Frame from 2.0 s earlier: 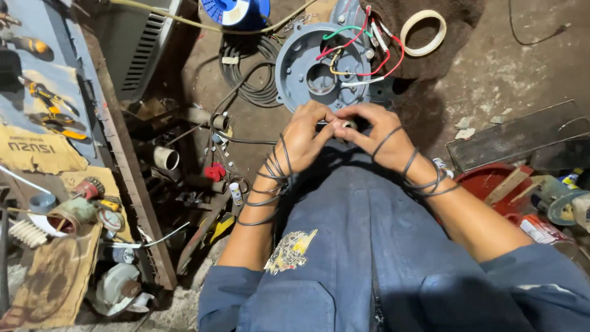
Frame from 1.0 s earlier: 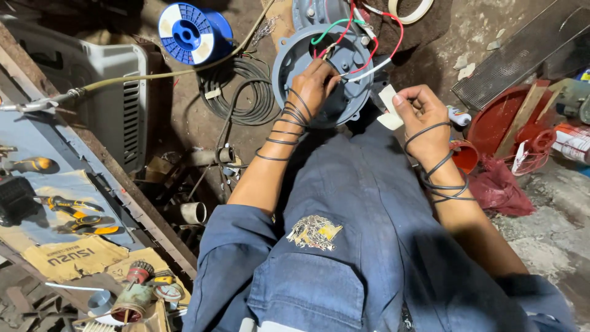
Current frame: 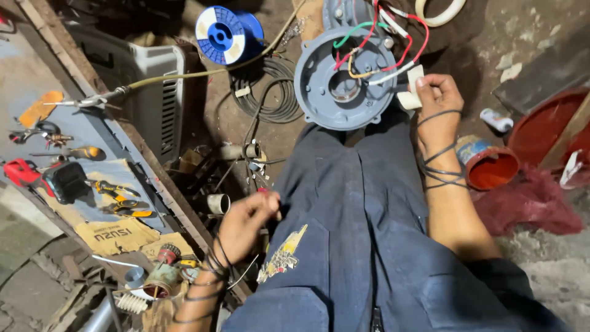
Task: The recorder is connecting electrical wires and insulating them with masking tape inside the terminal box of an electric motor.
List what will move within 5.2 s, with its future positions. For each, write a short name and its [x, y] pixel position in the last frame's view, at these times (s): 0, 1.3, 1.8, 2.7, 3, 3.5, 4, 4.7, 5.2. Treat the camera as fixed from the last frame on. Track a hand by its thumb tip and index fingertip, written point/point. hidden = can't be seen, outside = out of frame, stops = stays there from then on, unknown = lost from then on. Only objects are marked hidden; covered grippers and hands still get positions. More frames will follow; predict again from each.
strip of masking tape: [413, 88] [412, 82] [390, 67] [372, 53] [372, 54] [374, 62] [371, 47] [359, 40] [362, 44]
red wire spliced to a yellow lead: [387, 69] [387, 69] [387, 69] [387, 33] [386, 33] [391, 38] [387, 33] [377, 33] [382, 30]
left hand: [280, 206]/[281, 213] [279, 193]/[261, 196] [310, 87]/[299, 73] [362, 46]/[361, 37] [358, 54]/[366, 30] [359, 45]/[370, 39] [356, 44]/[363, 37] [356, 46]/[347, 47] [357, 48]/[353, 34]
right hand: [421, 78]/[424, 76] [419, 75]/[423, 74] [397, 66]/[400, 62] [379, 52]/[396, 38] [378, 50]/[396, 37] [378, 59]/[401, 46] [375, 51]/[396, 39] [376, 42]/[391, 36] [368, 26]/[382, 19]

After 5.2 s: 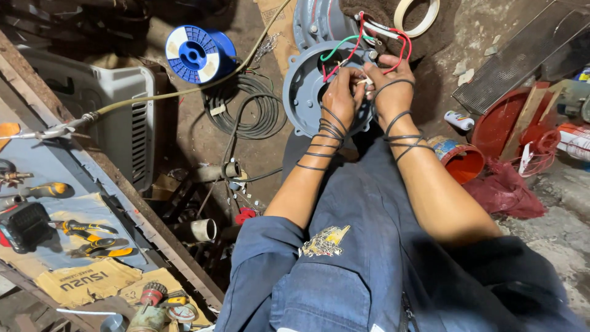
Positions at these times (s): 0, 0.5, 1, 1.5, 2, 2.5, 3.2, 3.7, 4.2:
strip of masking tape: [365, 83] [365, 69] [368, 83] [374, 83] [373, 74] [372, 82] [376, 72] [368, 63] [377, 81]
left hand: [361, 87]/[357, 76] [364, 80]/[360, 71] [355, 93]/[369, 69] [361, 81]/[361, 76] [369, 83]/[360, 82] [365, 85]/[364, 77] [367, 84]/[366, 78] [367, 82]/[357, 76] [367, 81]/[370, 68]
right hand: [370, 68]/[381, 61] [405, 79]/[398, 74] [378, 66]/[377, 77] [381, 84]/[380, 84] [398, 72]/[395, 64] [380, 75]/[386, 66] [388, 74]/[383, 69] [409, 50]/[390, 44] [382, 86]/[382, 87]

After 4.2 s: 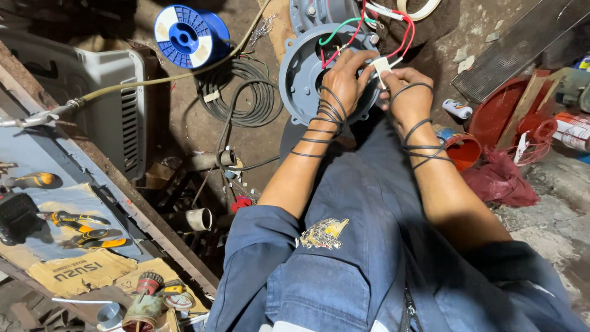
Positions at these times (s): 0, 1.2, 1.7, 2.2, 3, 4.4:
strip of masking tape: [382, 69] [379, 68] [379, 62] [380, 57] [382, 69] hidden
left hand: [371, 70]/[375, 55] [371, 69]/[373, 61] [370, 70]/[369, 66] [369, 70]/[368, 66] [372, 71]/[370, 67] [376, 74]/[380, 63]
right hand: [387, 75]/[387, 76] [385, 56]/[393, 56] [391, 64]/[391, 61] [389, 60]/[404, 56] [388, 75]/[386, 72] [391, 67]/[393, 64]

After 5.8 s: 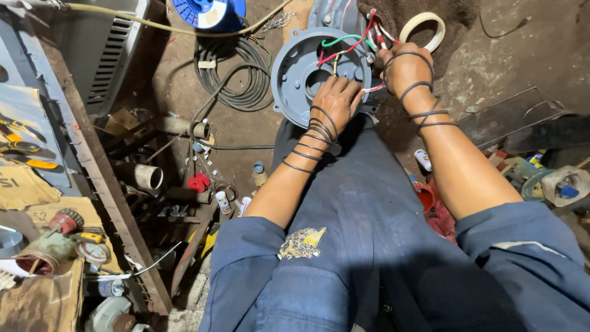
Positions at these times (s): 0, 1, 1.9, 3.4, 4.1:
strip of masking tape: hidden hidden [374, 89] [371, 76] [370, 70]
red wire spliced to a yellow lead: [376, 88] [372, 96] [383, 87] [385, 76] [387, 69]
left hand: [362, 90]/[357, 87] [360, 101]/[357, 100] [365, 97]/[360, 93] [359, 86]/[358, 79] [366, 87]/[375, 87]
right hand: [385, 52]/[389, 63] [392, 63]/[383, 69] [402, 65]/[384, 50] [379, 81]/[392, 76] [388, 70]/[382, 62]

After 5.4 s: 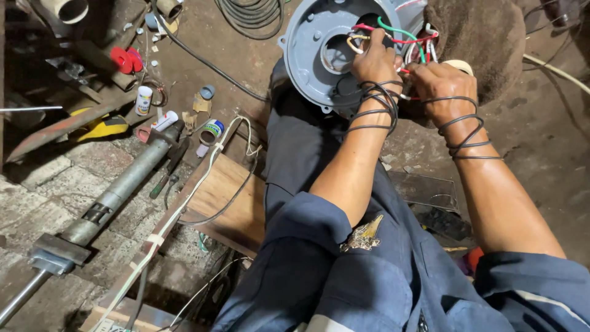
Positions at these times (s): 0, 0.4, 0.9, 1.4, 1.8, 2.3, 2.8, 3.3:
strip of masking tape: hidden hidden [390, 71] [344, 55] stops
red wire spliced to a yellow lead: [406, 71] [408, 69] [410, 77] [362, 47] stops
red wire spliced to a red lead: [396, 41] [396, 41] [396, 41] [360, 50] [362, 42] [361, 55] [356, 45] [362, 53]
left hand: [377, 31]/[379, 42] [373, 26]/[374, 40] [375, 27]/[377, 50] [349, 40]/[351, 35] [345, 27]/[346, 22] [339, 42]/[342, 35] [335, 36]/[339, 31] [338, 36]/[341, 32]
right hand: [417, 80]/[411, 67] [422, 76]/[417, 68] [417, 84]/[419, 68] [382, 41]/[380, 20] [425, 40]/[426, 36] [408, 22]/[398, 21] [406, 12]/[403, 8] [357, 44]/[358, 44]

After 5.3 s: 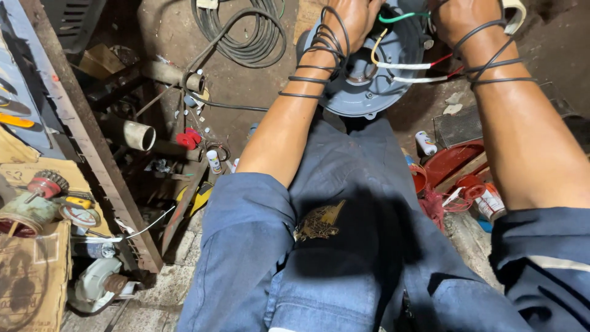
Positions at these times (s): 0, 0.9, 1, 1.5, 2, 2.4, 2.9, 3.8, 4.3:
roll of masking tape: [509, 17] [509, 17] [509, 17] [509, 17] [509, 17] [509, 17] [509, 17] [401, 75] [401, 78]
red wire spliced to a red lead: hidden outside outside [388, 0] outside outside outside stops
left hand: outside/[368, 3] [381, 1]/outside [381, 2]/outside [386, 5]/outside outside [336, 9]/outside [275, 81]/[271, 69] [393, 86]/[408, 46] [395, 44]/[393, 43]
right hand: [421, 1]/[433, 2] outside outside [407, 6]/outside outside outside outside [391, 94]/[398, 93] [391, 94]/[391, 95]

